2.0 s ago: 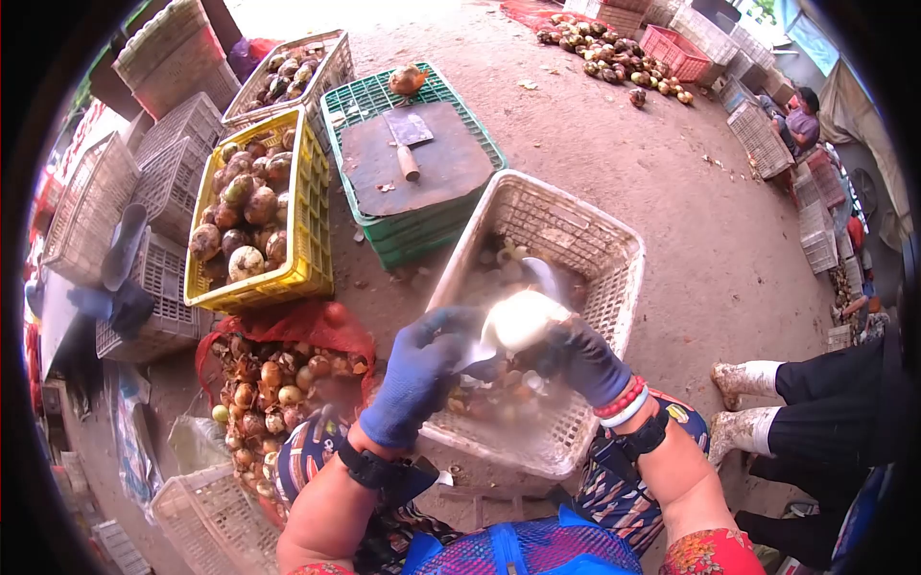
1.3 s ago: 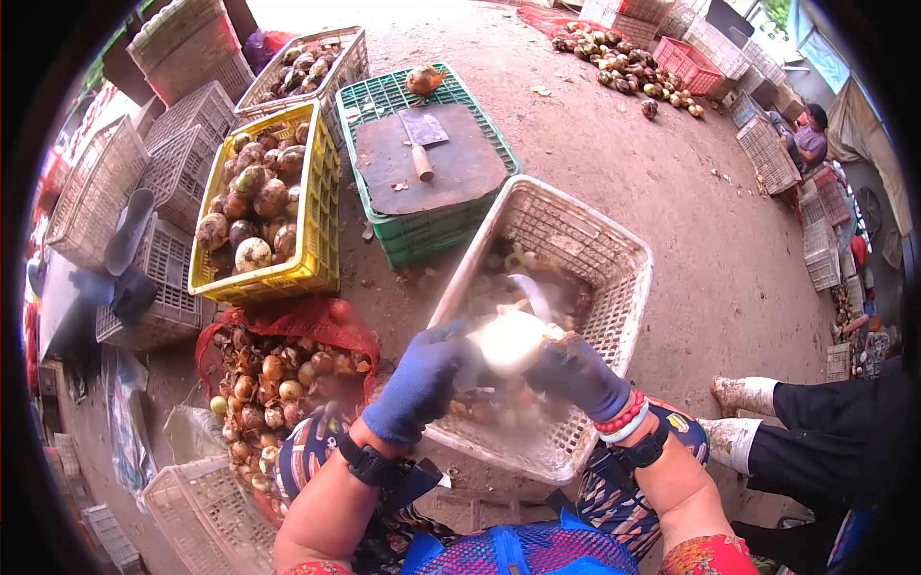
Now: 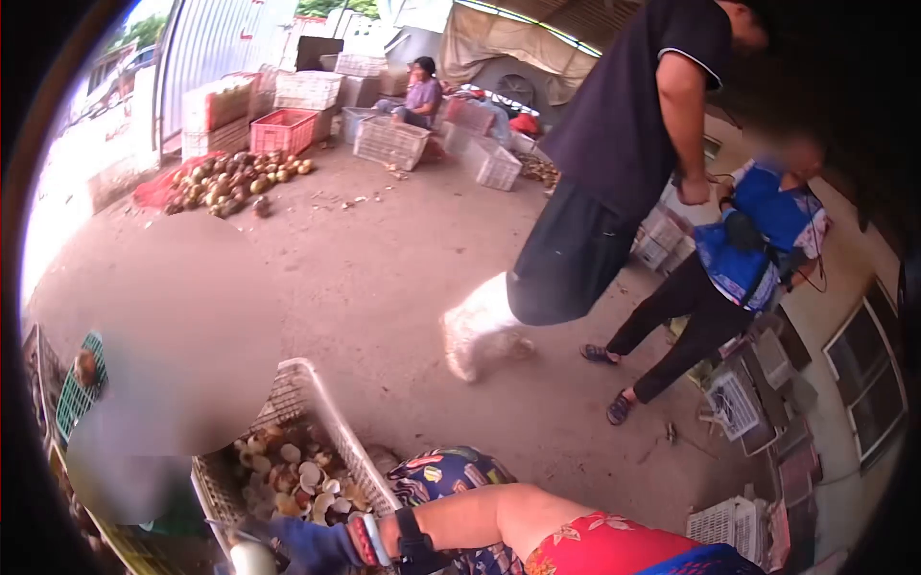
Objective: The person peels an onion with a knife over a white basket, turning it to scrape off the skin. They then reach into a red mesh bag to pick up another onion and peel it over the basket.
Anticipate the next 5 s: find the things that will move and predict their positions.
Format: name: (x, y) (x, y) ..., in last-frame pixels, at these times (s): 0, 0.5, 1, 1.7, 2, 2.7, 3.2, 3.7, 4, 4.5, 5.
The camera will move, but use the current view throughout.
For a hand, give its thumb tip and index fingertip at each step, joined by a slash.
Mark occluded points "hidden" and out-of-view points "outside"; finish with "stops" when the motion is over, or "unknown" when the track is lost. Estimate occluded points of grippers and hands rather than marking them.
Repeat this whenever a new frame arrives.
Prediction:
peeled white onion: (252, 558) (255, 528) (261, 495) (249, 515) (224, 573) hidden hidden hidden hidden hidden hidden
small curved peeling knife: (226, 542) (239, 508) (256, 472) (253, 474) (242, 492) (260, 510) (227, 524) (272, 543) (273, 554) (282, 557) (297, 557)

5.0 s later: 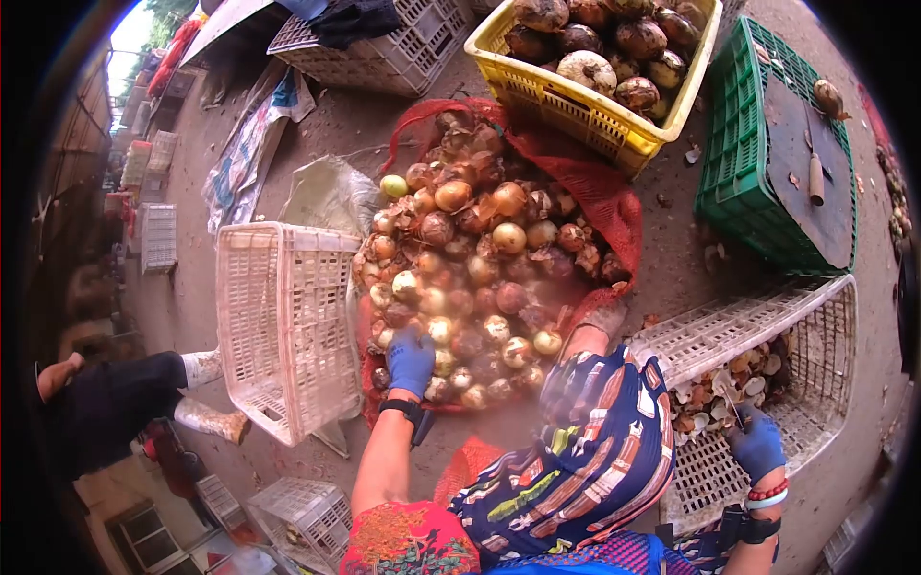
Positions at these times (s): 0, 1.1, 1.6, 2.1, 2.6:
small curved peeling knife: (738, 415) (736, 411) (747, 418) (806, 426) (839, 486)
golden-skinned onion: hidden (457, 331) (480, 305) (643, 319) (830, 523)
left hand: (426, 338)/(420, 330) (450, 322)/(454, 312) (450, 306)/(473, 285) (641, 331)/(654, 267) (816, 550)/(857, 475)
right hand: (733, 429)/(738, 410) (738, 428)/(742, 417) (749, 440)/(754, 428) (781, 461)/(797, 409) (810, 516)/(807, 492)

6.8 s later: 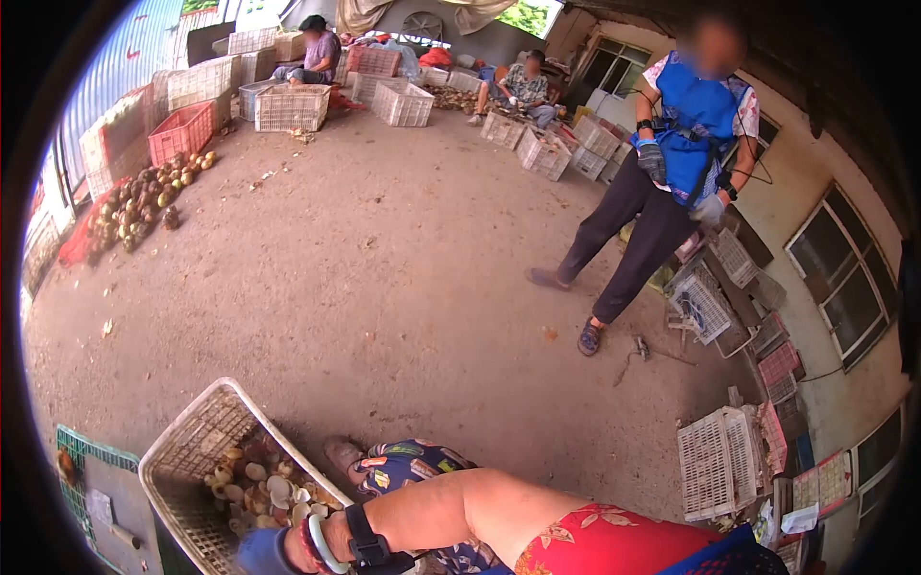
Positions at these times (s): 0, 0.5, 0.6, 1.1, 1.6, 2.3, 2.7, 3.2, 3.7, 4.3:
small curved peeling knife: hidden hidden hidden (221, 492) outside outside outside outside outside (211, 564)

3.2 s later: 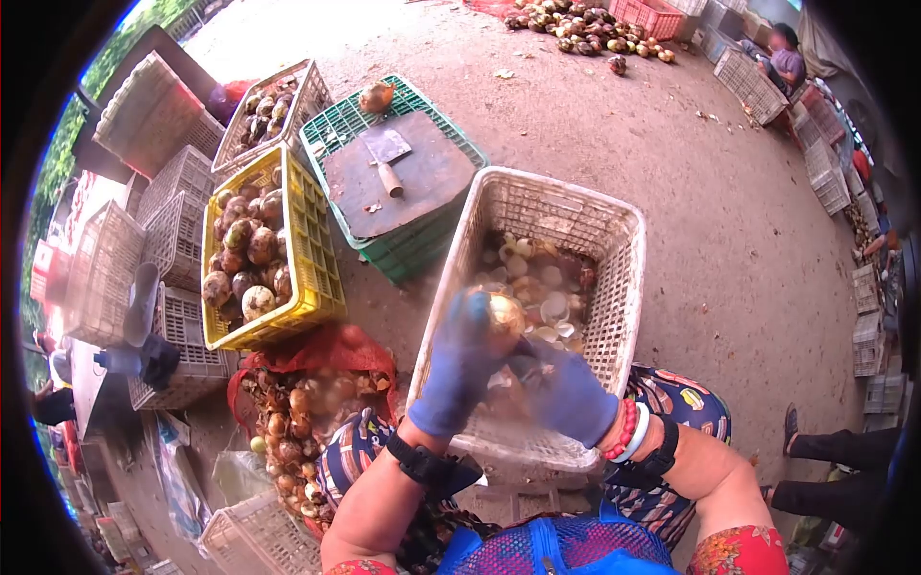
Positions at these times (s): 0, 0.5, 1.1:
small curved peeling knife: (524, 349) (533, 309) (531, 289)
left hand: (520, 339)/(500, 300) (502, 319)/(506, 292) (487, 307)/(492, 294)
right hand: (513, 367)/(514, 354) (510, 363)/(531, 318) (533, 307)/(519, 284)

